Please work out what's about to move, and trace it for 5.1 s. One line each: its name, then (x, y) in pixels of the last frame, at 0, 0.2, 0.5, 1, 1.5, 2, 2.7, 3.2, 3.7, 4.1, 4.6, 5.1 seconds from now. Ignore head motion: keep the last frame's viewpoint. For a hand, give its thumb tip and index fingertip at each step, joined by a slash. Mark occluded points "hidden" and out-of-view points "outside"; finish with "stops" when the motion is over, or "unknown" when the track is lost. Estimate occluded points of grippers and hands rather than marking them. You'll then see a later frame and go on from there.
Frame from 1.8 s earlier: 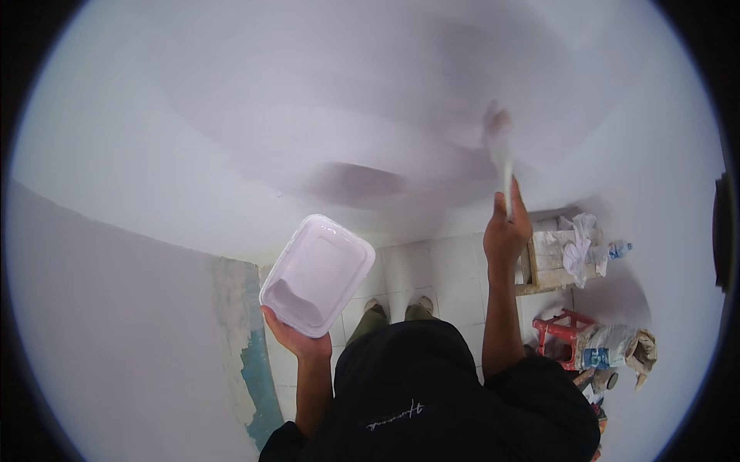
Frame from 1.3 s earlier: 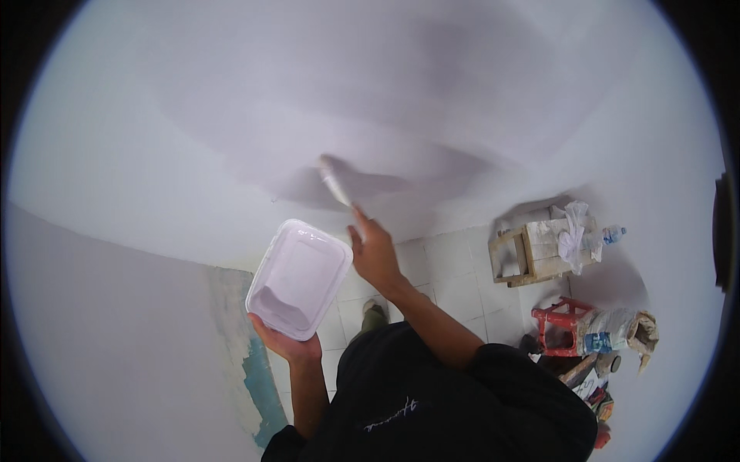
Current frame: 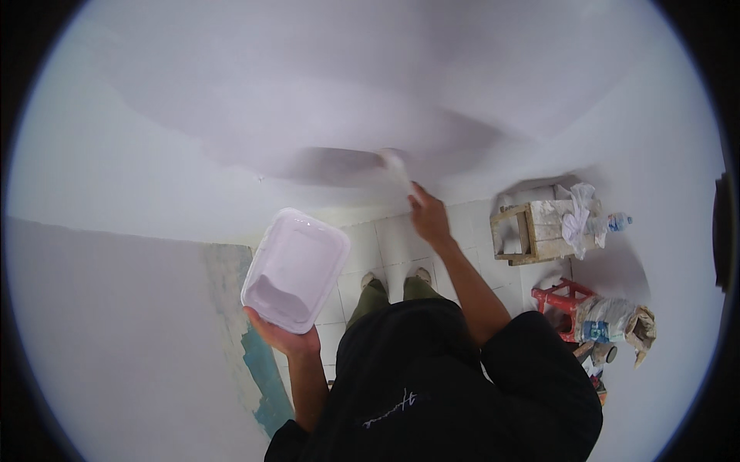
white rectangular paint tray: (295, 270) (291, 266) (300, 257) (347, 260) (386, 281) (383, 317) (376, 317) (372, 327) (381, 325) (377, 327) stops
wide white paintbrush: (395, 169) (458, 172) (409, 169) (404, 176) (441, 170) (403, 169) (485, 173) (357, 192) (467, 180) (363, 200) (483, 181) (359, 205)
left hand: (245, 308)/(256, 277) (241, 303)/(253, 273) (243, 287)/(261, 258) (284, 279)/(306, 255) (324, 296)/(347, 277) (316, 335)/(341, 312) (316, 336)/(340, 312) (310, 348)/(330, 323) (316, 347)/(342, 320) (316, 347)/(337, 323) unknown
right hand: (409, 199)/(411, 182) (459, 195)/(466, 183) (400, 198)/(409, 190) (417, 203)/(421, 194) (453, 197)/(456, 186) (394, 201)/(404, 187) (478, 200)/(488, 190) (370, 229)/(371, 211) (462, 213)/(472, 200) (371, 241)/(375, 220) (477, 213)/(486, 203) (371, 245)/(374, 227)

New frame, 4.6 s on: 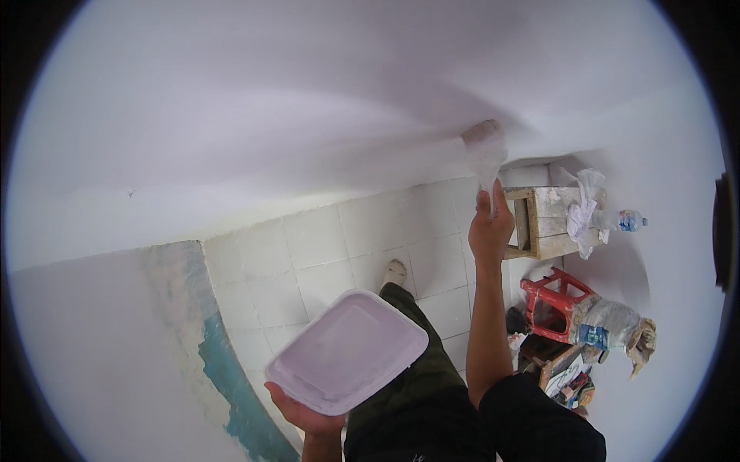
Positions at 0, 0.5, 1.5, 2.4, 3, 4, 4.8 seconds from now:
white rectangular paint tray: (340, 353) (339, 356) (336, 360) (341, 349) (336, 356) (331, 359) (326, 337)
wide white paintbrush: (487, 154) (314, 177) (309, 168) (394, 164) (391, 174) (386, 178) (402, 164)
right hand: (477, 195)/(489, 182) (331, 236)/(335, 209) (320, 238)/(325, 208) (400, 192)/(394, 181) (397, 205)/(388, 206) (400, 207)/(394, 212) (402, 257)/(397, 222)

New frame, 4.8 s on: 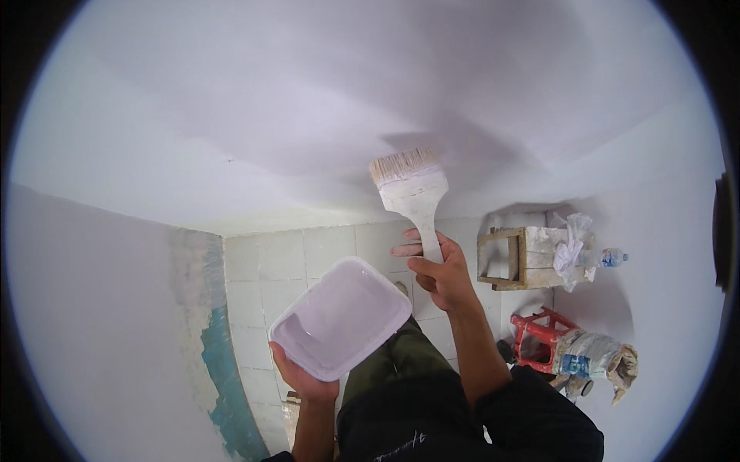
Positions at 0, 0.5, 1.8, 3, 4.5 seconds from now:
white rectangular paint tray: (340, 319) (350, 300) (400, 307) hidden (370, 313)
wide white paintbrush: (415, 194) (428, 202) (399, 324) (443, 275) (471, 202)
left hand: (266, 343)/(292, 311) (278, 325)/(304, 293) (329, 313)/(359, 286) unknown
right hand: (408, 260)/(407, 236) (418, 294)/(421, 256) (450, 320)/(441, 301) (482, 306)/(482, 286) (472, 228)/(465, 228)

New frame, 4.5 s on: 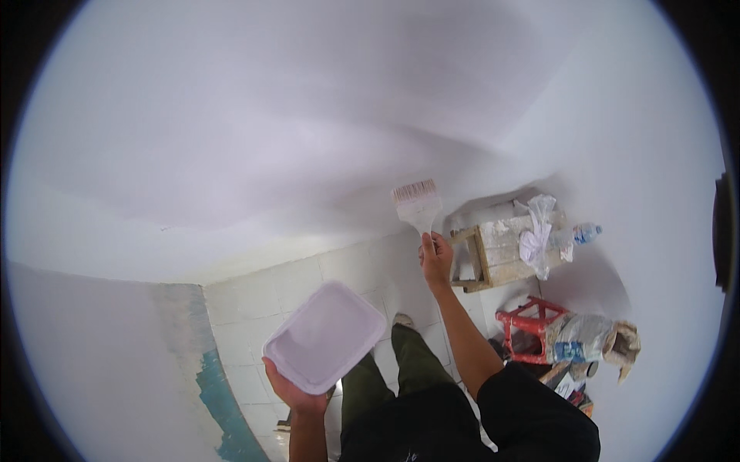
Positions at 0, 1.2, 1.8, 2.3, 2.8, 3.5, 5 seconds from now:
white rectangular paint tray: (324, 336) (353, 351) (358, 346) (358, 346) (355, 346) (356, 345) (362, 344)
wide white paintbrush: (419, 209) (425, 187) (421, 180) (407, 188) (430, 159) (432, 190) (437, 164)
left hand: (264, 358)/(282, 330) (294, 376)/(311, 350) (300, 372)/(318, 345) (301, 373)/(316, 345) (296, 378)/(313, 347) (300, 377)/(315, 346) (305, 377)/(318, 344)
right hand: (424, 235)/(419, 237) (427, 221)/(417, 222) (427, 207)/(426, 210) (410, 214)/(412, 210) (440, 185)/(432, 196) (437, 207)/(440, 208) (445, 194)/(443, 186)

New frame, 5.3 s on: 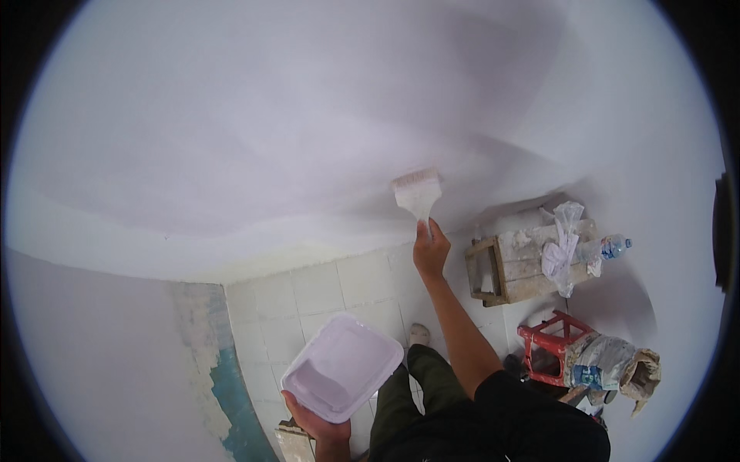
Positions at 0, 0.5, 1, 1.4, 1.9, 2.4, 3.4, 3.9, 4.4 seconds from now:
white rectangular paint tray: (342, 367) (343, 367) (343, 364) (343, 362) (348, 360) (353, 354) (351, 361) (349, 365) (353, 360)
wide white paintbrush: (419, 198) (439, 165) (425, 212) (441, 142) (427, 208) (436, 99) (428, 155) (434, 201) (438, 168)
right hand: (420, 222)/(424, 218) (442, 204)/(440, 203) (434, 229)/(440, 230) (448, 192)/(447, 187) (431, 230)/(437, 231) (453, 153)/(450, 156) (436, 196)/(437, 192) (438, 224)/(444, 220) (451, 203)/(445, 202)

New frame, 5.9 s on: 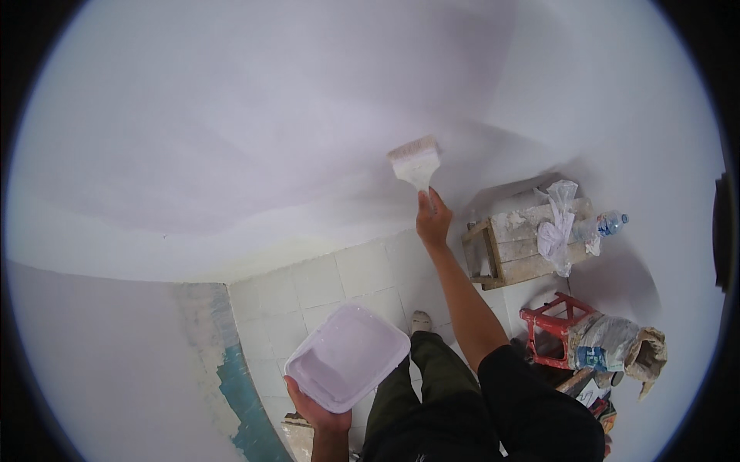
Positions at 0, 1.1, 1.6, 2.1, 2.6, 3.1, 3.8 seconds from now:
white rectangular paint tray: (347, 358) (354, 357) (350, 355) (351, 353) (348, 351) (339, 354) (327, 358)
wide white paintbrush: (417, 166) (414, 170) (422, 193) (422, 179) (427, 154) (413, 192) (369, 184)
right hand: (421, 194)/(425, 187) (420, 198)/(418, 198) (419, 214)/(422, 220) (428, 198)/(419, 212) (432, 179)/(431, 198) (415, 204)/(417, 219) (378, 206)/(380, 212)

